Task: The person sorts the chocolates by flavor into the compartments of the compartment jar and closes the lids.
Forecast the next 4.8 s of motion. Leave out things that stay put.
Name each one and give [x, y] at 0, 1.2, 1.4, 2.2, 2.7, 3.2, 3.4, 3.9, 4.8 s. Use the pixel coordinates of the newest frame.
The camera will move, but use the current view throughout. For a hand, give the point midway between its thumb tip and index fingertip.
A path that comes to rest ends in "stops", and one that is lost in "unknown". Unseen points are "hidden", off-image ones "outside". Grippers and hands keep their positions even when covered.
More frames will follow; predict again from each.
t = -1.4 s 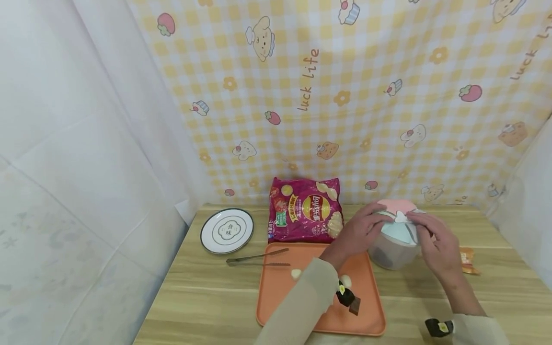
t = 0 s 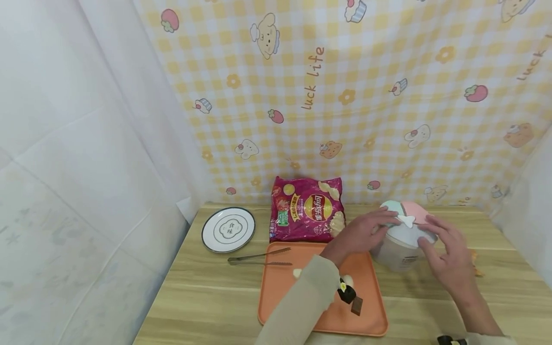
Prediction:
left hand: [395, 227] [400, 235] [399, 235] [396, 216] [392, 212] [392, 212] [384, 212] [335, 220] [270, 248]
right hand: [419, 235] [413, 236] [412, 236] [419, 223] [420, 217] stops

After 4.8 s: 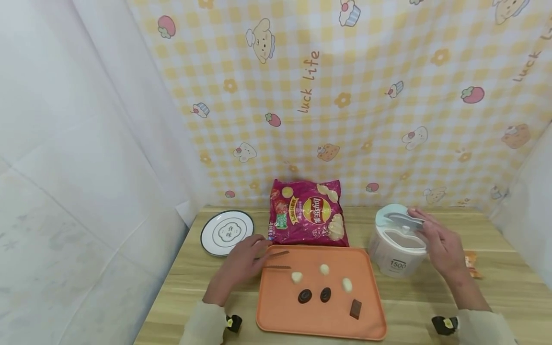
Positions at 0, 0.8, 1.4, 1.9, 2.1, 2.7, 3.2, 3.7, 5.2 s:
metal tongs: [269, 262] [264, 261] [264, 261] [265, 260] [270, 266] [280, 287] [282, 294] [285, 299] [307, 279]
oval dark chocolate: [304, 296] [304, 296] [304, 296] [304, 296] [304, 296] [304, 296] [304, 296] [307, 298] [331, 277]
left hand: [268, 251] [258, 261] [257, 265] [257, 265] [262, 271] [267, 294] [269, 303] [274, 306] [297, 282]

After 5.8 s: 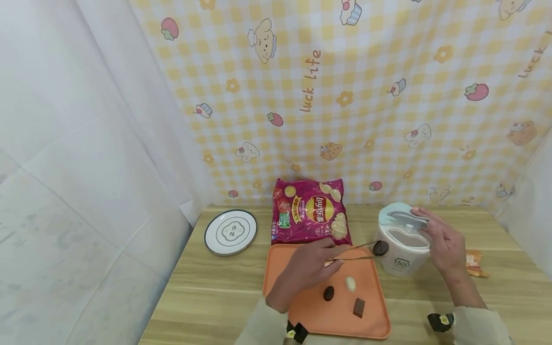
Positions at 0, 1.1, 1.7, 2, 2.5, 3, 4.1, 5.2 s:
metal tongs: [352, 254] [376, 242] [378, 241] [379, 241] [376, 245] [350, 269] [339, 301] [339, 300]
oval dark chocolate: [380, 248] [403, 233] hidden hidden hidden hidden hidden hidden
left hand: [345, 257] [369, 246] [370, 246] [369, 246] [367, 250] [348, 271] [326, 303] [324, 303]

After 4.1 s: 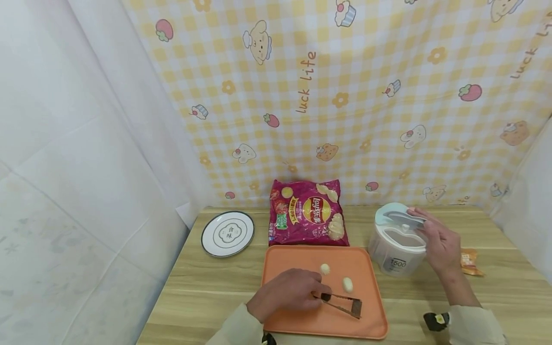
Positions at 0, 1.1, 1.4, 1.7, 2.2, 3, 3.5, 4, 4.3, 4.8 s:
metal tongs: [336, 302] [336, 301] [336, 300] [337, 299] [344, 269] [366, 241] [370, 240] stops
rectangular brown chocolate: [356, 309] [355, 307] [356, 307] [358, 306] [369, 268] [392, 234] [394, 231] [395, 232] [396, 232] hidden
left hand: [323, 303] [322, 304] [322, 303] [323, 301] [332, 272] [354, 246] [360, 244] stops

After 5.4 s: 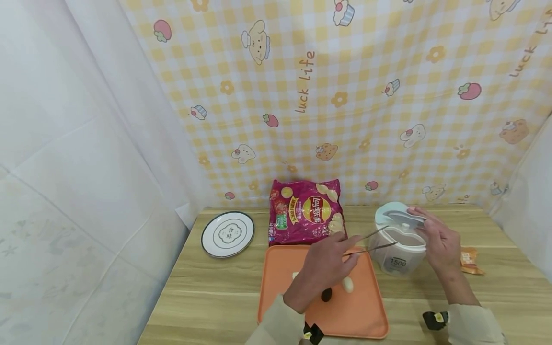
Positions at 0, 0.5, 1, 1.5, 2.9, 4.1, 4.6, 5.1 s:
metal tongs: [367, 243] [346, 251] [325, 279] [307, 288] [309, 291] [321, 271] [343, 252] [365, 240]
oval dark chocolate: [327, 294] [327, 294] [327, 294] [327, 294] [328, 293] [346, 268] [368, 245] [390, 231]
left hand: [359, 248] [337, 256] [318, 282] [298, 292] [298, 297] [313, 273] [334, 255] [356, 245]

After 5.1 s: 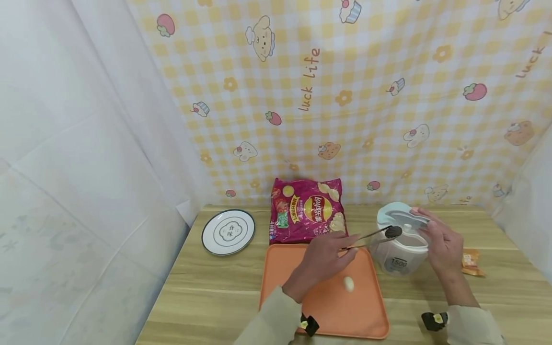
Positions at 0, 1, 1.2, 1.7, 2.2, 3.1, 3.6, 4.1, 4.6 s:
metal tongs: [367, 241] [376, 242] [376, 242] [377, 242] [374, 244] [309, 281] [265, 274] [261, 274] [261, 275]
left hand: [358, 245] [368, 247] [368, 247] [368, 247] [366, 250] [302, 286] [260, 279] [253, 280] [257, 274]

